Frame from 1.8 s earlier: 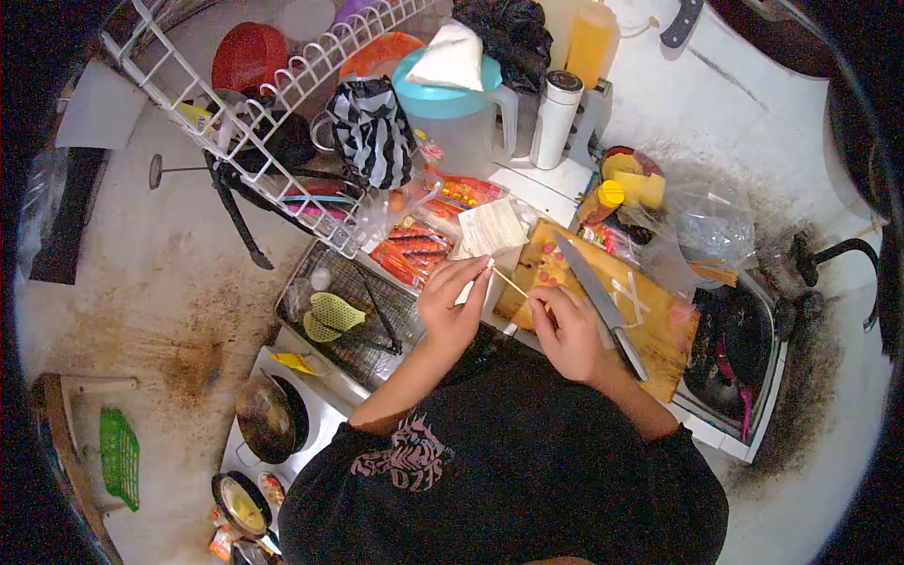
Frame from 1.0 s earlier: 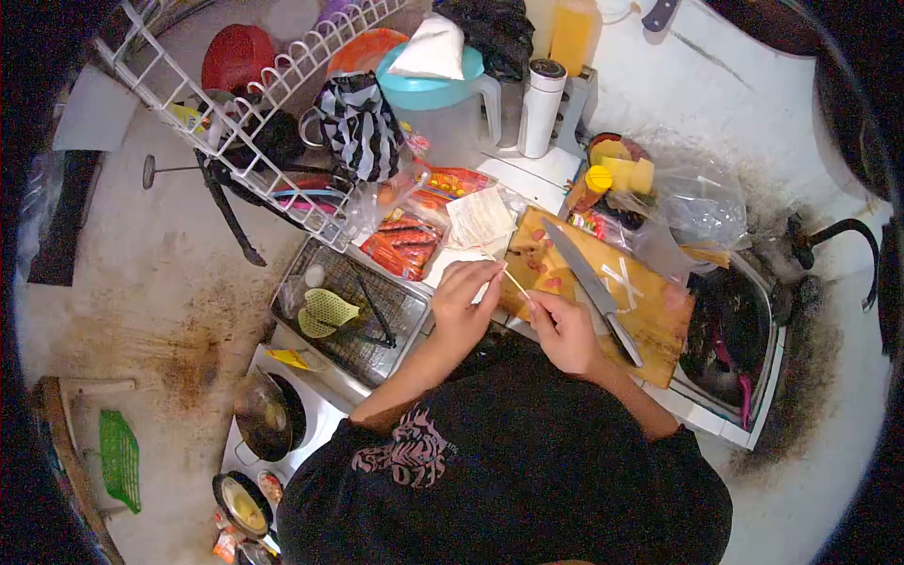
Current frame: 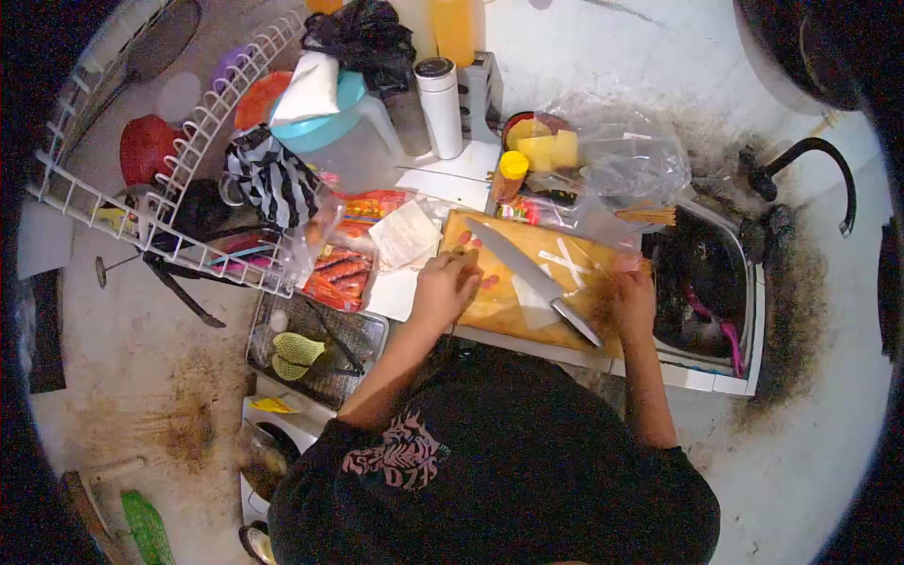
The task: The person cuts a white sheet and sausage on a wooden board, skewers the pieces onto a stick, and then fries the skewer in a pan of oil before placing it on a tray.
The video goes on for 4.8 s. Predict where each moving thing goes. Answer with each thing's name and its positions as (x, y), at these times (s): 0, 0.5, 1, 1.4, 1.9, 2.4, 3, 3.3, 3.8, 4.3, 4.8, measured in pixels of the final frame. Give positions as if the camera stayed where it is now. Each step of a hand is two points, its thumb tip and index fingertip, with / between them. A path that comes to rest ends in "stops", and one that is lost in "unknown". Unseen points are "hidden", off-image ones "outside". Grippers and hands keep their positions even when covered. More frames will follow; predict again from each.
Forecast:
sausage slice: (470, 260) (482, 260) (494, 270) (497, 267) (485, 275) (483, 283) (511, 319) (508, 355) hidden hidden hidden
narrow white sheet strip: (568, 258) (564, 246) (555, 236) (504, 267) (494, 279) (488, 290) (510, 309) (504, 335) (447, 432) (367, 559) outside
left hand: (473, 276)/(472, 263) (477, 273)/(474, 263) (494, 276)/(493, 264) (495, 273)/(495, 260) (485, 273)/(487, 263) (485, 285)/(484, 277) (510, 318)/(511, 305) (508, 351)/(504, 333) (444, 444)/(441, 431) outside/(357, 557) outside
right hand: (620, 280)/(620, 269) (572, 253)/(573, 241) (555, 243)/(557, 228) (509, 272)/(516, 227) (496, 284)/(501, 237) (497, 287)/(490, 272) (532, 317)/(518, 310) (529, 343)/(515, 339) (454, 442)/(439, 434) outside outside

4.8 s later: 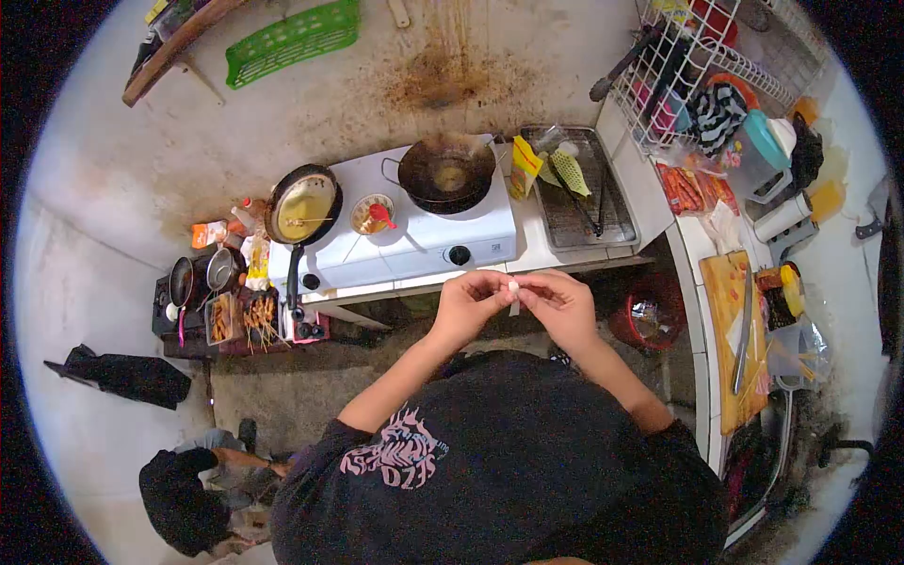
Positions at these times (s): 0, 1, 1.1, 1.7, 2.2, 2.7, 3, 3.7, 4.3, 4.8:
thin bamboo skewer: hidden hidden hidden hidden (755, 379) (768, 345) (768, 350) (765, 361) (761, 369) (764, 371)
small white-wrapped sausage roll: hidden hidden hidden hidden hidden (777, 335) (777, 339) (774, 349) (769, 355) hidden
narrow white sheet strip: (514, 290) (485, 260) (511, 261) (717, 288) (765, 294) (775, 293) (777, 297) (780, 333) (775, 347) hidden
left hand: (512, 295)/(512, 284) (485, 268)/(486, 258) (507, 270)/(510, 257) (705, 291)/(709, 285) (763, 298)/(767, 292) (772, 297)/(776, 288) (773, 302)/(777, 295) (776, 332)/(782, 330) (771, 348)/(776, 345) (752, 287)/(751, 281)
right hand: (523, 294)/(517, 276) (498, 272)/(496, 253) (519, 269)/(521, 250) (722, 308)/(728, 290) (762, 374)/(764, 376) (775, 358)/(777, 355) (775, 361)/(776, 358) (772, 369)/(772, 367) (766, 374)/(766, 373) (767, 353)/(772, 349)

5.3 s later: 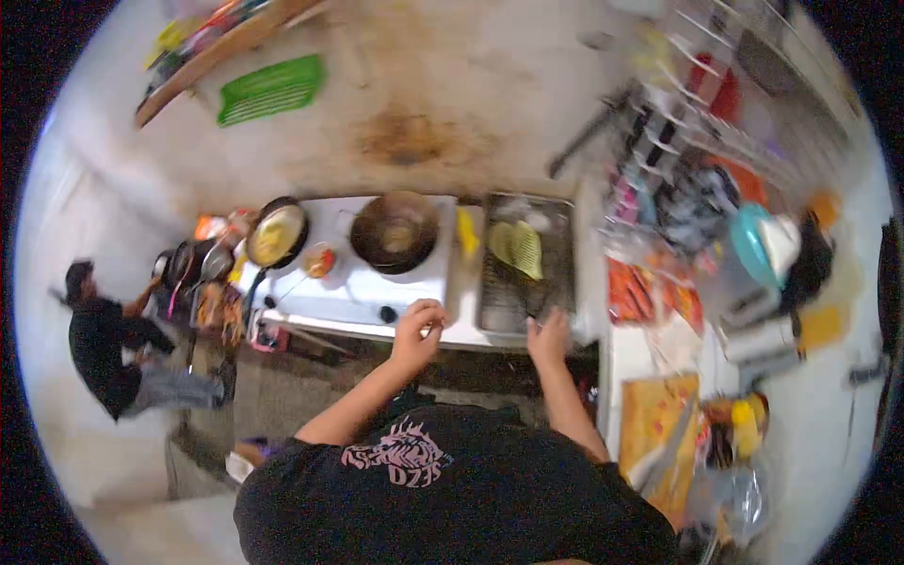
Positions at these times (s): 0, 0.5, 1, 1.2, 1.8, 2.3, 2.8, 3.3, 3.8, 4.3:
black kitchen tongs: (544, 290) (545, 264) (463, 246) (334, 239) (298, 235) (296, 232) (298, 228) (295, 252) (293, 234) (304, 218)
skewer loaded with sausage rolls: (274, 244) (274, 244) (274, 244) (274, 244) (269, 240) (264, 239) (262, 237) (250, 252) stops
left hand: (437, 324)/(446, 318) (202, 319)/(202, 314) (231, 342)/(230, 339) (234, 346)/(233, 341) (222, 385)/(221, 383) (223, 370)/(221, 367) (222, 363)/(220, 360) (218, 348)/(218, 345) stops
right hand: (531, 321)/(557, 308) (505, 294)/(538, 293) (391, 270)/(418, 265) (277, 256)/(295, 239) (261, 250)/(275, 238) (258, 245)/(272, 233) (261, 243)/(274, 230) (263, 264)/(262, 248) (258, 243)/(269, 229) (267, 231)/(287, 228)

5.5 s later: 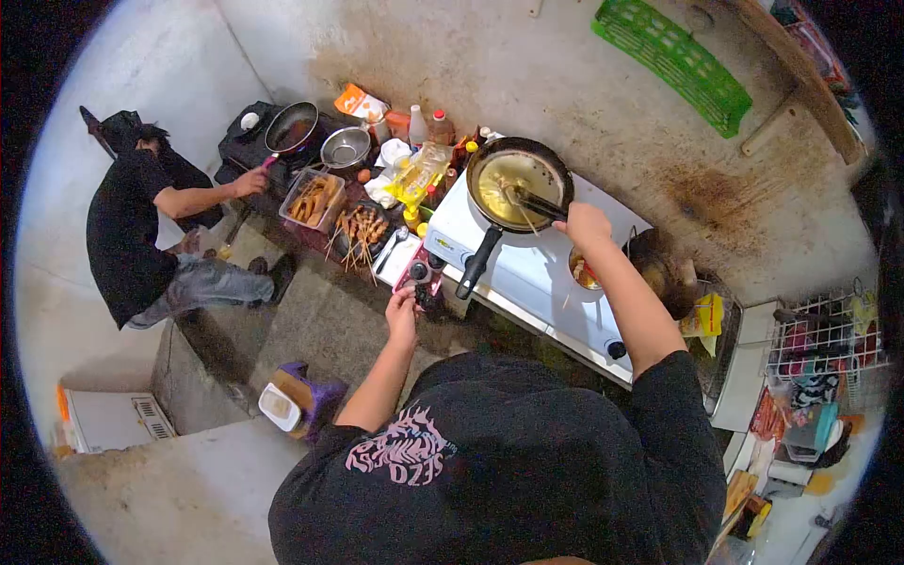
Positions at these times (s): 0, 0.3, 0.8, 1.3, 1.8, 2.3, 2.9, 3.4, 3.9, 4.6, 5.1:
black kitchen tongs: (541, 206) (543, 210) (551, 207) (564, 208) (652, 297) (723, 423) (717, 423) (716, 428) (728, 421) (635, 271) (546, 207)
left hand: (413, 297)/(413, 288) (416, 296)/(416, 288) (413, 299)/(414, 291) (415, 304)/(416, 296) (460, 370)/(461, 359) (583, 456)/(585, 451) (607, 459)/(608, 456) (615, 464)/(616, 462) (619, 447)/(622, 443) (459, 304)/(458, 298) (400, 291)/(399, 285)
right hand: (557, 229)/(576, 220) (561, 230)/(577, 223) (565, 232)/(584, 225) (576, 234)/(599, 234) (661, 305)/(646, 322) (711, 440)/(699, 448) (705, 438)/(703, 436) (706, 441)/(702, 439) (716, 435)/(708, 440) (645, 307)/(647, 302) (558, 227)/(574, 227)

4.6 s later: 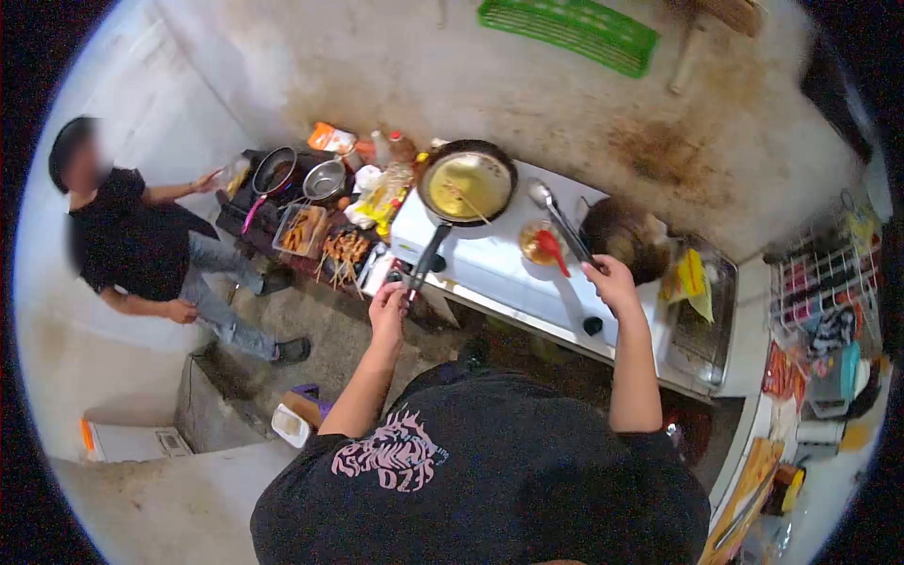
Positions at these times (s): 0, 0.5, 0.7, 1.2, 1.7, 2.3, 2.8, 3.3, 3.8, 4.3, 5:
black kitchen tongs: (568, 232) (481, 194) (472, 196) (472, 193) (474, 191) (485, 196) (489, 198) (484, 196) (472, 194) (472, 197) (479, 201)
left hand: (401, 289)/(399, 284) (355, 286)/(355, 282) (352, 292)/(352, 289) (362, 268)/(362, 264) (351, 289)/(351, 284) (393, 281)/(398, 277) (399, 282)/(404, 277) (413, 274)/(413, 264) stops
right hand: (585, 265)/(591, 261) (493, 209)/(513, 208) (489, 210)/(510, 210) (484, 211)/(503, 207) (491, 212)/(508, 204) (497, 215)/(516, 207) (508, 211)/(525, 215) (505, 210)/(523, 213) (488, 213)/(507, 204) (487, 213)/(506, 199) (494, 218)/(513, 216)

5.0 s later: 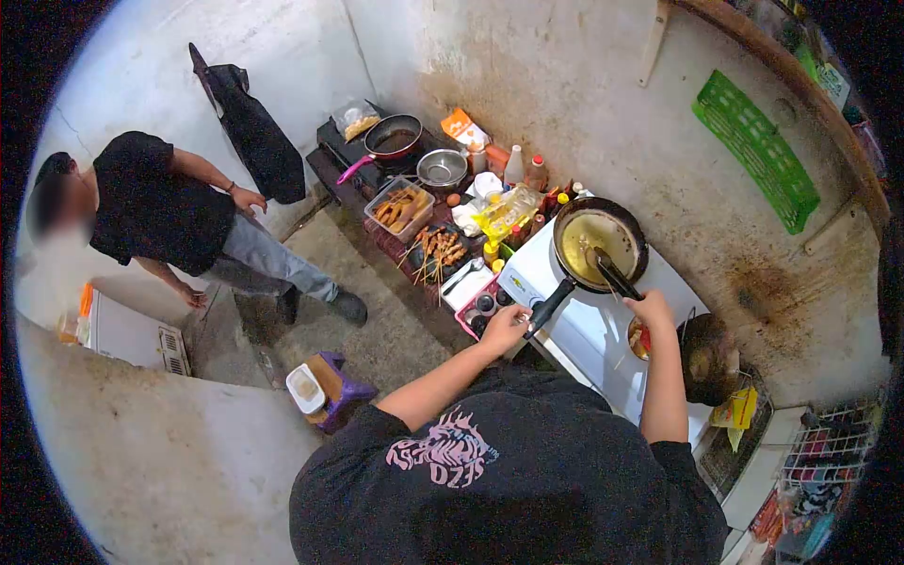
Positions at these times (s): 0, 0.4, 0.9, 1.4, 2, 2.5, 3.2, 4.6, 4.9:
black kitchen tongs: (617, 278) (622, 279) (641, 279) (631, 291) (625, 290) (623, 282) (636, 281) (625, 275) (625, 277)
skewer loaded with sausage rolls: (600, 268) (598, 261) (620, 242) (617, 270) (614, 271) (612, 272) (604, 264) (604, 252) (603, 253)
left hand: (527, 324)/(527, 313) (525, 321)/(526, 313) (534, 309)/(538, 301) (620, 313)/(624, 309) (538, 324)/(543, 320) (522, 306)/(528, 304) (523, 301)/(527, 297) stops
right hand: (626, 302)/(640, 306) (632, 302)/(646, 306) (643, 314)/(660, 306) (642, 330)/(652, 320) (628, 311)/(643, 310) (631, 308)/(644, 311) (644, 304)/(654, 316) (632, 302)/(648, 302) (631, 303)/(647, 305)

